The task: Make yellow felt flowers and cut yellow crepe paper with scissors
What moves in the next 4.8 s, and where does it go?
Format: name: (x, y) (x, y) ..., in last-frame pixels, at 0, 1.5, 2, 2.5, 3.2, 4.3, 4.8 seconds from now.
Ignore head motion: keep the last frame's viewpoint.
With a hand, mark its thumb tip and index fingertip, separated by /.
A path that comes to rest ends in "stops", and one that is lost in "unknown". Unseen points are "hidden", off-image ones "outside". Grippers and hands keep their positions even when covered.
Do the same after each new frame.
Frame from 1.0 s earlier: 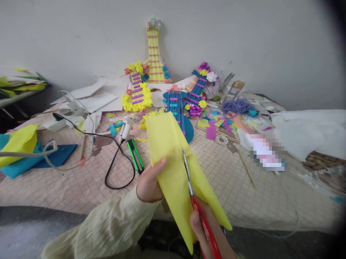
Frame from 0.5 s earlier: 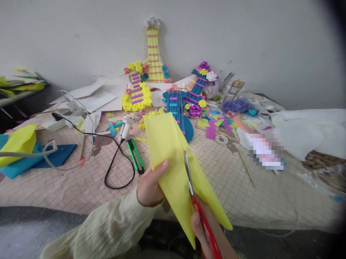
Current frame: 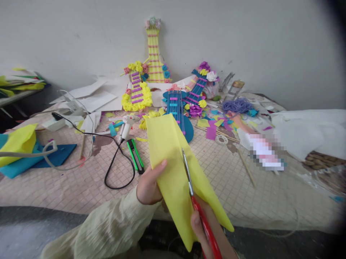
red and yellow handled scissors: (195, 201) (196, 203) (197, 202) (196, 201) (198, 202) (208, 199) (208, 197)
yellow crepe paper sheet: (177, 170) (179, 173) (180, 174) (179, 174) (181, 175) (187, 175) (188, 175)
left hand: (167, 162)/(176, 156) (166, 156)/(177, 155) (166, 161)/(177, 159) (166, 160)/(177, 158) (168, 155)/(178, 154) (171, 147)/(183, 147) (168, 151)/(182, 148)
right hand: (190, 212)/(176, 196) (193, 215)/(176, 191) (191, 216)/(180, 186) (194, 219)/(176, 206) (198, 219)/(179, 203) (211, 225)/(190, 206) (208, 221)/(196, 210)

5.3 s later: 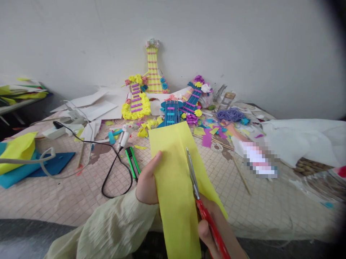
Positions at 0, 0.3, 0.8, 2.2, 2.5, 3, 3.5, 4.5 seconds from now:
yellow crepe paper sheet: (182, 181) (184, 182) (185, 187) (181, 185) stops
left hand: (164, 153)/(180, 158) (154, 140)/(167, 133) (180, 137)/(175, 140) (181, 137)/(174, 141) (181, 136)/(174, 140) (180, 136)/(174, 140) (179, 135)/(173, 139) (181, 135)/(174, 143)
right hand: (201, 228)/(183, 213) (203, 221)/(187, 213) (200, 220)/(185, 214) (200, 217)/(184, 198) (200, 217)/(186, 196) (205, 223)/(180, 207) (205, 223)/(186, 220) (203, 222)/(181, 215)

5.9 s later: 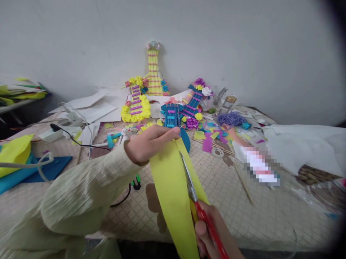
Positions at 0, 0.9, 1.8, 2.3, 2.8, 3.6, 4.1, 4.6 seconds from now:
red and yellow handled scissors: (197, 204) (197, 202) (196, 202) (196, 202) (197, 203) (195, 200) (197, 178) (199, 168)
yellow crepe paper sheet: (178, 189) (177, 189) (176, 191) (177, 188) (178, 190) (178, 189) (181, 205) (181, 205)
yellow crepe paper strip: hidden hidden hidden hidden hidden hidden (171, 192) (179, 175)
left hand: (180, 130)/(173, 148) (184, 142)/(180, 151) (182, 139)/(176, 156) (181, 155)/(184, 146) (182, 157)/(185, 147) (181, 161)/(186, 149) (176, 145)/(181, 135) (168, 133)/(173, 125)
right hand: (203, 228)/(187, 225) (203, 225)/(193, 226) (197, 223)/(193, 223) (200, 226)/(191, 223) (198, 228)/(192, 223) (191, 219)/(192, 221) (194, 180)/(193, 192) (194, 177)/(190, 175)

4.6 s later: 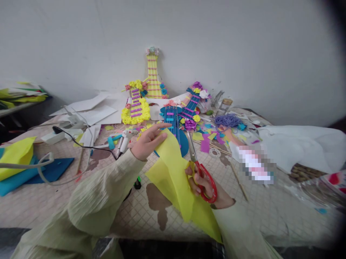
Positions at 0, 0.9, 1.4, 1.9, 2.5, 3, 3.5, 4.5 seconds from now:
red and yellow handled scissors: (197, 167) (228, 153) hidden hidden (220, 169) (224, 159) (213, 155) hidden
yellow crepe paper sheet: (181, 196) (181, 196) (192, 190) (227, 192) (188, 179) (189, 170) (183, 169) (188, 167)
yellow crepe paper strip: (178, 173) (195, 155) (209, 161) stops
left hand: (168, 135)/(172, 126) (164, 144)/(164, 138) (182, 237)/(192, 206) (173, 180)/(178, 179) (170, 156)/(169, 159) (164, 180)/(173, 178) (178, 197)/(179, 181) (185, 179)/(183, 168)
right hand: (192, 175)/(189, 174) (219, 158)/(226, 159) unknown

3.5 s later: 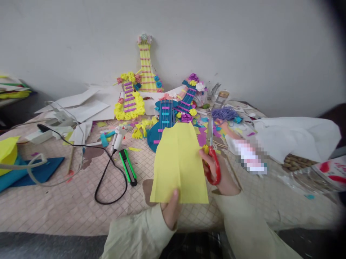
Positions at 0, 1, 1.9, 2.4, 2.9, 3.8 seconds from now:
red and yellow handled scissors: (210, 150) hidden hidden hidden hidden (191, 228)
yellow crepe paper sheet: (179, 165) (184, 163) (195, 131) (179, 157) (177, 160) (176, 162)
left hand: (175, 193)/(175, 176) (181, 174)/(179, 164) (178, 132)/(176, 119) (178, 170)/(178, 162) (176, 174)/(177, 167) (176, 179)/(179, 173)

